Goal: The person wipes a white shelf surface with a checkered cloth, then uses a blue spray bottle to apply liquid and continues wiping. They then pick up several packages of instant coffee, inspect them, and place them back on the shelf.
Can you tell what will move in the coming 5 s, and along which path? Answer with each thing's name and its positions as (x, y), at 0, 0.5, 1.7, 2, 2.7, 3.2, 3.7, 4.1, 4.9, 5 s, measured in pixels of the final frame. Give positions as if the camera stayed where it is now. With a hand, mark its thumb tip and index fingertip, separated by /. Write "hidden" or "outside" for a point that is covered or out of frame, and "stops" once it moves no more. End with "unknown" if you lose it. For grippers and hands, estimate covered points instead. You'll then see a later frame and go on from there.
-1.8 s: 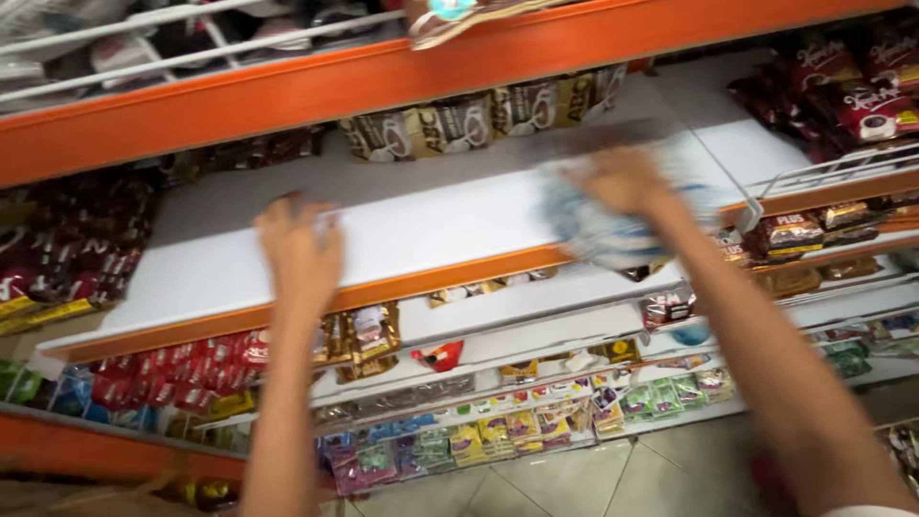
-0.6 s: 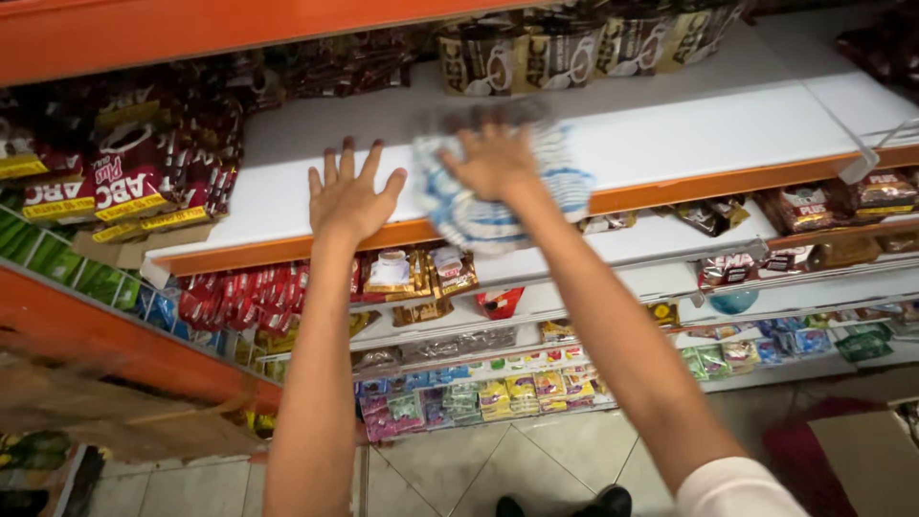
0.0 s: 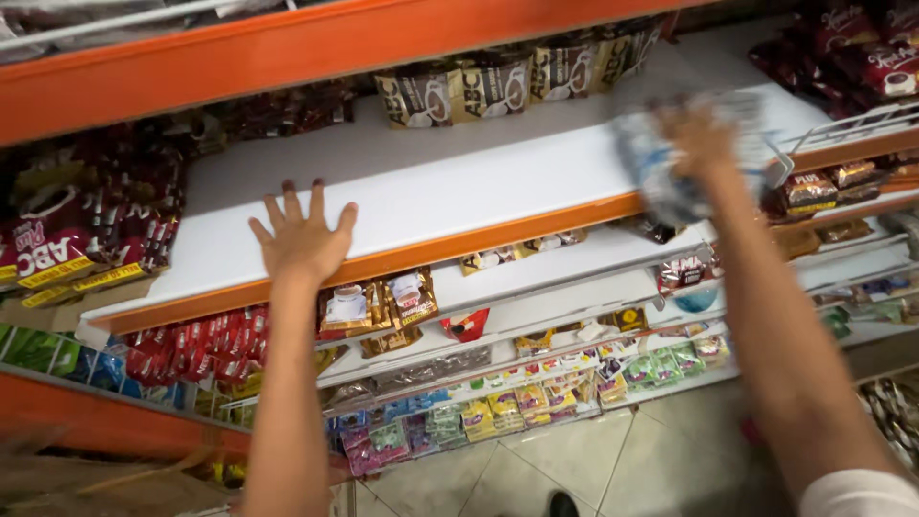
blue and white checkered cloth: (692, 155) (655, 168) (395, 205) (323, 223) (568, 201) (651, 353) (697, 445) (640, 372) (579, 324) (581, 325)
left hand: (355, 206)/(317, 180) (316, 228)/(272, 202) (245, 270)/(228, 250) (222, 270)/(228, 278) (418, 179)/(397, 143) (659, 402)/(642, 327) (683, 439)/(682, 419) (593, 371)/(566, 330) (525, 358)/(504, 339) (534, 363)/(508, 343)
right hand: (625, 154)/(619, 114) (613, 161)/(607, 121) (366, 216)/(329, 177) (315, 231)/(246, 206) (585, 196)/(585, 182) (697, 354)/(659, 338) (708, 434)/(693, 422) (663, 370)/(652, 367) (573, 334)/(571, 331) (576, 336)/(574, 321)

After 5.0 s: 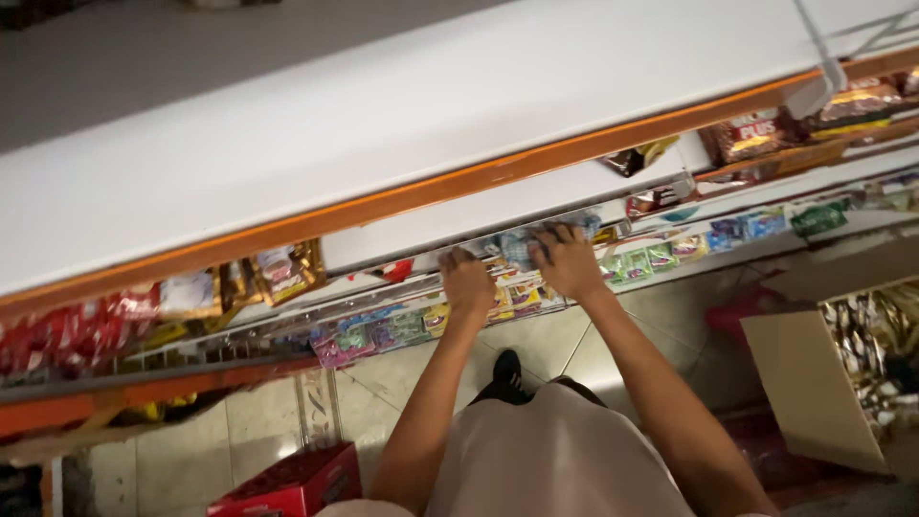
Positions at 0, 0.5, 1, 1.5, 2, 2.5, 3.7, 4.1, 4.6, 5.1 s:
blue and white checkered cloth: (538, 241) (553, 225) stops
strip of gold ABC coffee sachets: hidden hidden hidden (487, 187) (478, 163) (481, 178) (602, 280) (668, 267) (642, 278) (715, 261)
strip of gold ABC coffee sachets: hidden hidden hidden (391, 202) (391, 202) (372, 218) (439, 211) (439, 211) (439, 211) (428, 193)
left hand: (491, 277)/(463, 256) (681, 327)/(690, 287) (754, 245)/(774, 250) (551, 207)/(513, 185) (476, 174)/(463, 140) (472, 212)/(446, 154) (583, 272)/(559, 230) (632, 302)/(615, 265) (643, 327)/(625, 306) (484, 209)/(485, 175)
right hand: (535, 250)/(535, 233) (712, 271)/(664, 255) (753, 315)/(760, 272) (697, 288)/(690, 265) (596, 281)/(586, 261) (537, 238)/(527, 211) (627, 296)/(598, 266) (712, 248)/(654, 254) (690, 243)/(627, 244) (786, 280)/(716, 255)

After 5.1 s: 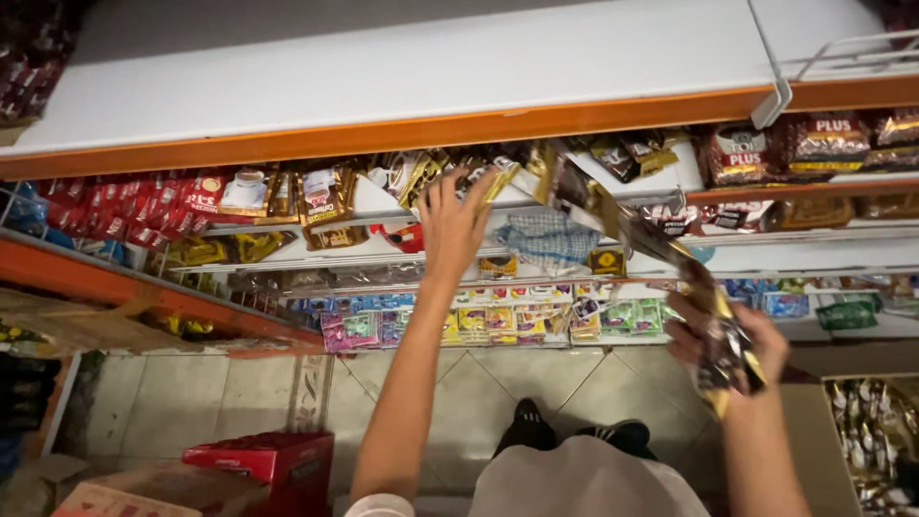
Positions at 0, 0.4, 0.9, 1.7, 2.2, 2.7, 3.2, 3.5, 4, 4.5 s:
strip of gold ABC coffee sachets: (682, 280) (756, 261) (859, 287) (750, 366) (743, 350) (721, 307) (739, 277) (712, 273) (729, 315) (611, 363)
strip of gold ABC coffee sachets: (438, 175) (419, 165) (427, 163) stops
left hand: (486, 206)/(491, 171) (462, 178)/(457, 146) (596, 195)/(609, 166) (644, 286)/(684, 235) (655, 308)/(658, 279) (661, 277)/(669, 268) (679, 271)/(694, 274) (641, 274)/(638, 273) (562, 346)/(602, 347) (586, 375)/(570, 351)
right hand: (749, 313)/(689, 283) (908, 329)/(844, 284) (848, 266)/(799, 222) (825, 319)/(728, 329) (832, 321)/(698, 279) (751, 382)/(745, 301) (768, 312)/(747, 259) (721, 276)/(697, 250) (795, 309)/(744, 285) (644, 352)/(627, 330)

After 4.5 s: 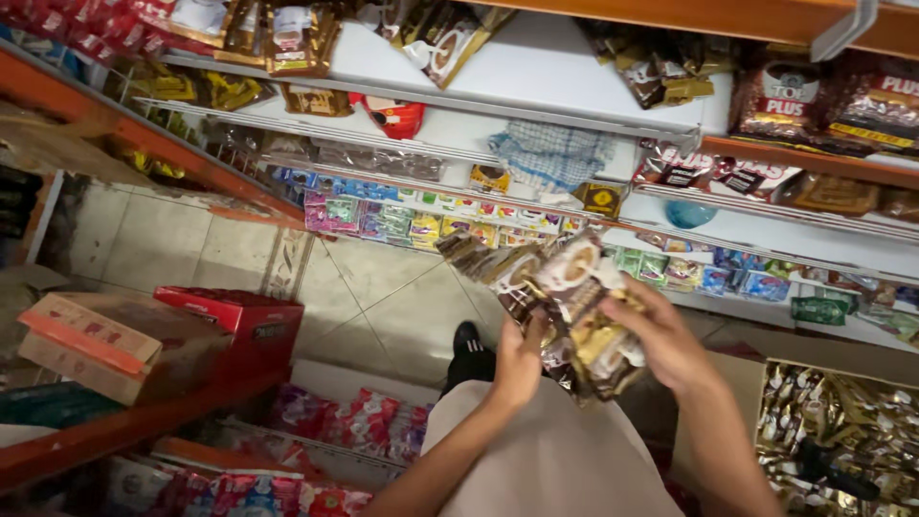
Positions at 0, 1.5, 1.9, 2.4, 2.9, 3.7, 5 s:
strip of gold ABC coffee sachets: (567, 309) (447, 212) (457, 219) (559, 211) (490, 250) (458, 228) (639, 92)
left hand: (540, 314)/(532, 286) (402, 200)/(438, 192) (467, 216)/(458, 191) (434, 234)/(459, 252) (470, 271)/(484, 248) (459, 232)/(451, 191) (406, 67)/(503, 61)
right hand: (605, 305)/(597, 279) (462, 182)/(480, 187) (491, 197)/(475, 205) (596, 190)/(562, 170) (523, 241)/(527, 217) (484, 208)/(512, 170) (662, 23)/(639, 13)

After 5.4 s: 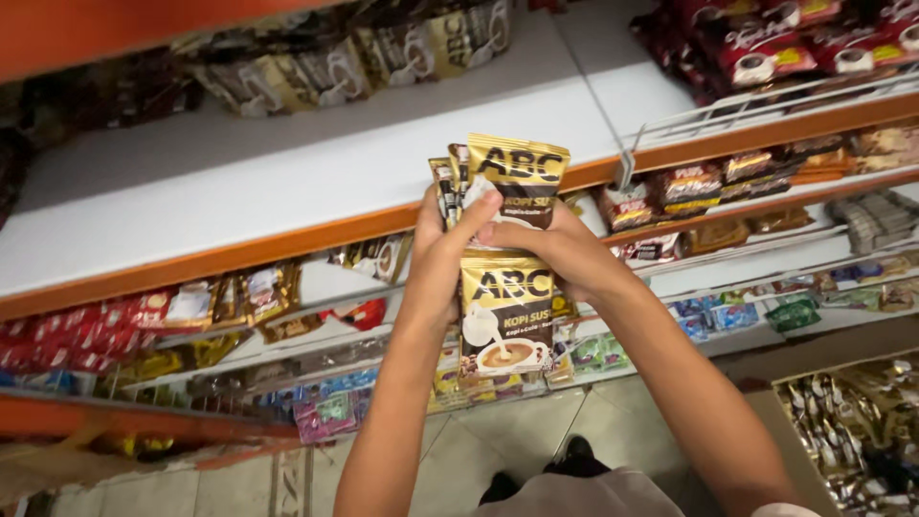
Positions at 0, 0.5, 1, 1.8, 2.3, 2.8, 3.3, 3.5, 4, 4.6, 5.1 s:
strip of gold ABC coffee sachets: (503, 256) (548, 149) (566, 101) (561, 117) stops
strip of gold ABC coffee sachets: (373, 258) (373, 258) (373, 258) (373, 258) (373, 258) (377, 253) (367, 260) (389, 278) (425, 323) (423, 350) (486, 344)
left hand: (491, 197)/(474, 173) (507, 96)/(529, 102) (521, 55)/(507, 51) (507, 125)/(481, 93) (495, 297)/(486, 325) (429, 269)/(379, 249) (395, 293)/(382, 273) (447, 335)/(431, 312) (395, 320)/(381, 309) (372, 304)/(366, 288) (420, 291)/(409, 264)
right hand: (489, 235)/(482, 209) (585, 220)/(603, 130) (579, 198)/(581, 129) (610, 237)/(631, 185) (528, 239)/(545, 197) (472, 273)/(477, 242) (440, 251)/(413, 277) (421, 260)/(399, 277) (441, 309)/(423, 316) (473, 311)/(460, 299) (527, 360)/(517, 336)

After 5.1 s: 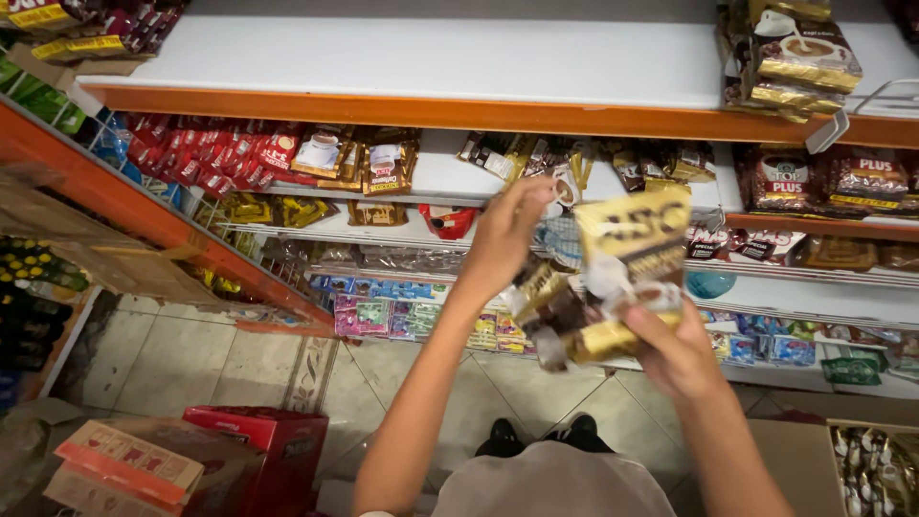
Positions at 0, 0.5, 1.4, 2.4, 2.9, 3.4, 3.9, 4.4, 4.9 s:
strip of gold ABC coffee sachets: (610, 280) (621, 380) (740, 360) (629, 332) (599, 285) (623, 248) (579, 321) (574, 355) (594, 352)
left hand: (557, 208)/(547, 180) (557, 254)/(571, 224) (536, 388)/(544, 382) (595, 310)/(588, 285) (534, 292)/(492, 274) (556, 373)/(561, 360) (532, 311)/(560, 314) (557, 339)/(554, 316) (593, 374)/(577, 340)
right hand: (634, 314)/(623, 290) (711, 434)/(681, 438) (834, 252)/(805, 250) (693, 314)/(597, 270) (592, 289)/(590, 272) (661, 195)/(676, 184) (601, 304)/(608, 280) (593, 373)/(599, 302) (605, 329)/(593, 326)

